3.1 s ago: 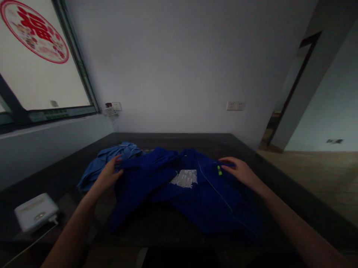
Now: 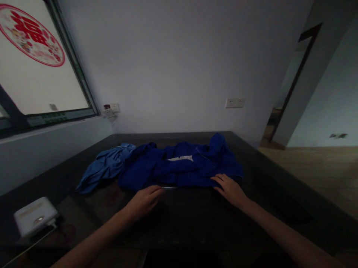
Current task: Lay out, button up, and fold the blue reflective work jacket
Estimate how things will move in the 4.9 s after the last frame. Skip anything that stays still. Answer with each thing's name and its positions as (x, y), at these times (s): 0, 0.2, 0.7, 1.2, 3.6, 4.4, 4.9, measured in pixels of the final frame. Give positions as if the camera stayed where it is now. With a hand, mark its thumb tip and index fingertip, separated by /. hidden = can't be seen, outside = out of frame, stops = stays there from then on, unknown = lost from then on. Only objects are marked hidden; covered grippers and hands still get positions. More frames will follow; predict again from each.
blue reflective work jacket: (180, 170) (180, 169) (179, 157) (179, 154) (179, 200) (181, 200) (183, 202)
left hand: (158, 193)/(165, 188) (153, 190)/(158, 183) (150, 166)/(151, 160) (152, 159)/(153, 155) (124, 145)/(130, 148) (168, 159)/(163, 156) (160, 136)/(161, 139)
right hand: (215, 185)/(210, 179) (215, 184)/(210, 179) (217, 170)/(211, 168) (214, 162)/(209, 159) (169, 179)/(169, 173) (162, 193)/(169, 190) (173, 187)/(177, 184)

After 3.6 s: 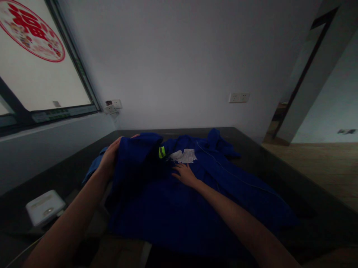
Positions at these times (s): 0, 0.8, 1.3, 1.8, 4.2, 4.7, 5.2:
blue reflective work jacket: (182, 194) (184, 194) (185, 196) (192, 188) (182, 190) stops
left hand: (127, 140)/(132, 143) (170, 155)/(166, 152) (162, 131)/(163, 135) (180, 138)/(177, 135) (85, 219)/(108, 195) unknown
right hand: (172, 174)/(171, 168) (165, 187)/(172, 184) (176, 181)/(180, 179) (190, 179)/(188, 165) (198, 208)/(191, 192) (195, 226)/(188, 223) (193, 208)/(190, 211)

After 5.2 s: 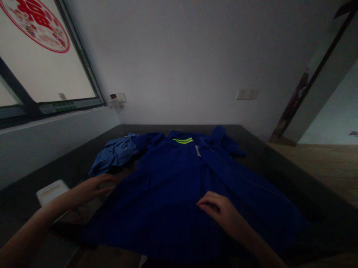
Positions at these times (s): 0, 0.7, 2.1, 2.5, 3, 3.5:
left hand: (126, 178)/(127, 177) (128, 171)/(124, 169) unknown

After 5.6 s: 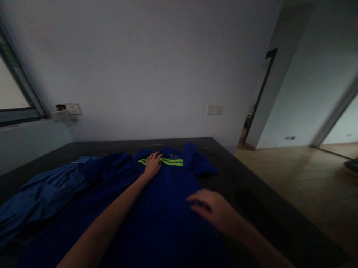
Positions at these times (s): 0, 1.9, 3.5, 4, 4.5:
blue reflective work jacket: (152, 203) (160, 200) (150, 197) (147, 199) hidden
left hand: (160, 162)/(163, 155) (162, 159)/(164, 158) (37, 137)/(39, 139) unknown
right hand: (192, 207)/(185, 203) (211, 177)/(210, 169) (153, 179)/(153, 171) (153, 179)/(154, 171) unknown

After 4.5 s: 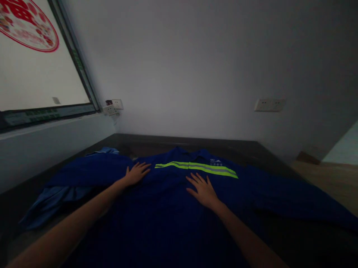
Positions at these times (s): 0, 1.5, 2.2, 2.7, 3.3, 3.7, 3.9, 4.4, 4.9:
blue reflective work jacket: hidden (184, 225) (185, 212) (186, 217) (185, 213) (184, 211) (184, 213) (184, 215) (184, 217)

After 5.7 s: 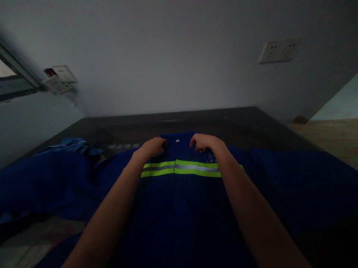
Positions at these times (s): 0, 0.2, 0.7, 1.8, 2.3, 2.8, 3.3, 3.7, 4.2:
left hand: (161, 149)/(167, 148) (164, 145)/(165, 147) (166, 150)/(171, 145) (155, 137)/(157, 135) (164, 143)/(158, 138) (158, 136)/(161, 137) (158, 140)/(159, 134) (160, 141)/(160, 135) (163, 143)/(159, 135)
right hand: (196, 152)/(189, 149) (194, 149)/(189, 147) (192, 148)/(187, 145) (200, 127)/(198, 127) (194, 134)/(197, 131) (164, 138)/(162, 136) (164, 135)/(163, 131) (162, 135)/(159, 131) (166, 137)/(160, 132)

